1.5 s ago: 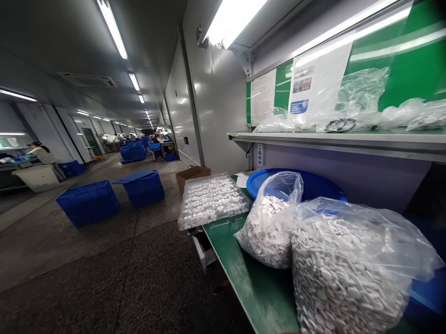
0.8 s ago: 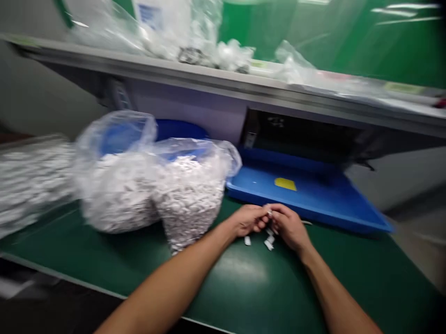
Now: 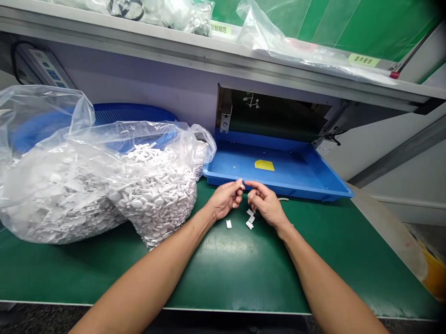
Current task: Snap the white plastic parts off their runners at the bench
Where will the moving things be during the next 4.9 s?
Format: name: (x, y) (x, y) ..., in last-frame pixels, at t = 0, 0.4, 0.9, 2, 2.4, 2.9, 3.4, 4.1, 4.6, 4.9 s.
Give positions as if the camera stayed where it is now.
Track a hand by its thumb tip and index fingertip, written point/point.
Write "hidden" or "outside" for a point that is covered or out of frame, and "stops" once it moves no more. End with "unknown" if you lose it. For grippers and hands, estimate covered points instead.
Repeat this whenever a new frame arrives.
small white plastic part: (241, 185) (226, 185) hidden hidden hidden hidden hidden hidden hidden hidden
small white plastic part: (229, 224) (229, 223) (249, 191) (246, 196) (246, 196) (246, 196) (245, 191) (246, 196) (246, 196) (234, 193)
left hand: (244, 182)/(242, 190) (229, 180)/(231, 182) (247, 186)/(248, 190) (249, 197)/(248, 205) (249, 197)/(247, 205) (250, 197)/(246, 205) (253, 191)/(248, 191) (254, 190)/(247, 197) (254, 191)/(250, 198) (242, 186)/(240, 190)
right hand: (249, 198)/(244, 189) (230, 228)/(233, 224) (252, 196)/(251, 197) (251, 195)/(248, 194) (250, 196)/(247, 195) (253, 196)/(247, 194) (251, 190)/(248, 190) (253, 194)/(247, 190) (252, 195)/(245, 190) (256, 196)/(253, 196)

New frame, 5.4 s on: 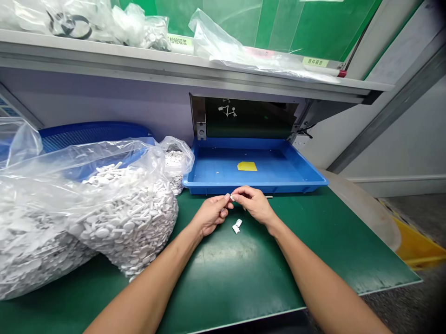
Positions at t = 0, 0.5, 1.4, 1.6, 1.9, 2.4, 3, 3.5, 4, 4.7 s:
small white plastic part: (231, 198) (232, 200) (232, 201) (233, 202) (232, 201) (232, 195) (234, 202) (234, 202) (221, 206) hidden
small white plastic part: (239, 223) (239, 223) (239, 223) (239, 223) (239, 223) (239, 223) (239, 223) (239, 223) (238, 218) (232, 199)
right hand: (234, 196)/(233, 197) (235, 197)/(231, 196) (235, 201)/(231, 200) (236, 202)/(231, 201) (236, 201)/(231, 198) (235, 197)/(232, 196) (236, 200)/(231, 196) (236, 202)/(229, 197) (241, 217)/(239, 219) (236, 199)/(230, 196)

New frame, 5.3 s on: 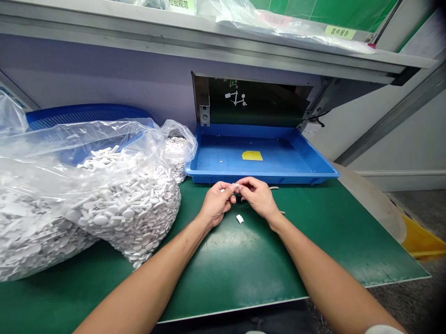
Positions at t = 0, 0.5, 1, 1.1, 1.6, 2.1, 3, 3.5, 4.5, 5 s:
small white plastic part: (236, 186) (237, 187) (239, 187) (239, 187) (242, 188) (240, 189) (239, 183) (235, 186) (220, 188) hidden
small white plastic part: (240, 219) (240, 219) (240, 219) (240, 219) (240, 219) (240, 219) (240, 219) (240, 219) (236, 216) (236, 204)
left hand: (238, 186)/(233, 189) (241, 186)/(237, 188) (241, 188)/(237, 193) (241, 188)/(239, 192) (244, 188)/(240, 194) (242, 188)/(238, 197) (239, 182)/(234, 185) (236, 180)/(236, 187) (222, 182)/(223, 185) unknown
right hand: (239, 187)/(236, 187) (239, 186)/(236, 184) (242, 186)/(236, 184) (242, 186)/(236, 184) (242, 188)/(237, 186) (241, 188)/(237, 188) (241, 184)/(238, 181) (237, 190)/(234, 182) (240, 218)/(240, 217) unknown

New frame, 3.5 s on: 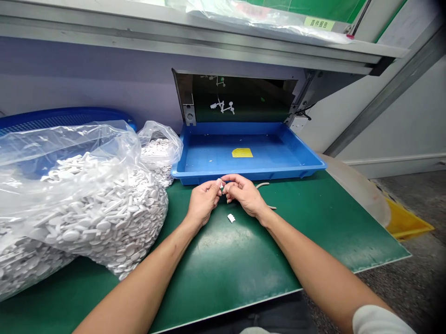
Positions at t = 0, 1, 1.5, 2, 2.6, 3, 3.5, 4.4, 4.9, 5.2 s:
small white plastic part: (222, 187) (208, 190) hidden hidden hidden hidden hidden hidden hidden hidden
small white plastic part: (231, 218) (226, 217) (224, 205) (223, 195) (224, 188) (224, 188) (223, 191) (223, 189) (218, 192) (219, 201)
left hand: (223, 180)/(225, 187) (209, 183)/(212, 187) unknown
right hand: (226, 190)/(222, 182) (231, 218)/(231, 217) unknown

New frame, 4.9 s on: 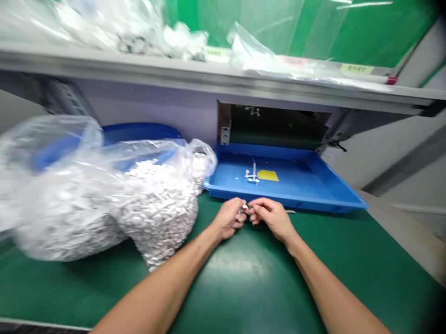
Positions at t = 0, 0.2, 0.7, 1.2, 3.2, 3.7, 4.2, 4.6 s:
cutting pliers: (290, 212) (290, 212) (290, 212) (290, 212) hidden (299, 212) (303, 217) (303, 217)
white plastic runner: (253, 175) (253, 175) (253, 175) (253, 175) hidden (276, 209) (290, 216) (289, 216)
left hand: (247, 204)/(245, 208) (246, 218)/(244, 212) outside (64, 141)/(67, 132) unknown
right hand: (253, 206)/(249, 207) (250, 210)/(248, 211) (244, 221)/(242, 219) (245, 213)/(241, 216) unknown

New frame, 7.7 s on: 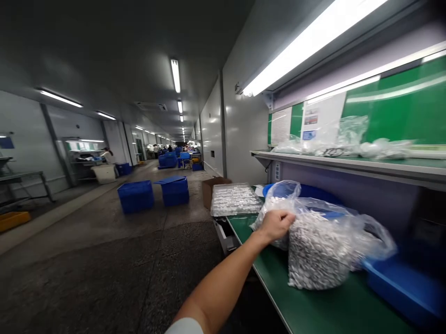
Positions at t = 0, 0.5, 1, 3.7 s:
large clear bag of rounded white parts: (317, 247) (316, 239) (312, 232) (164, 257)
small clear bag of white parts: (369, 241) (369, 241) (353, 232) (211, 235)
left hand: (296, 217)/(295, 224) (308, 218)/(295, 200) (310, 203)/(312, 202) (140, 245)/(146, 251)

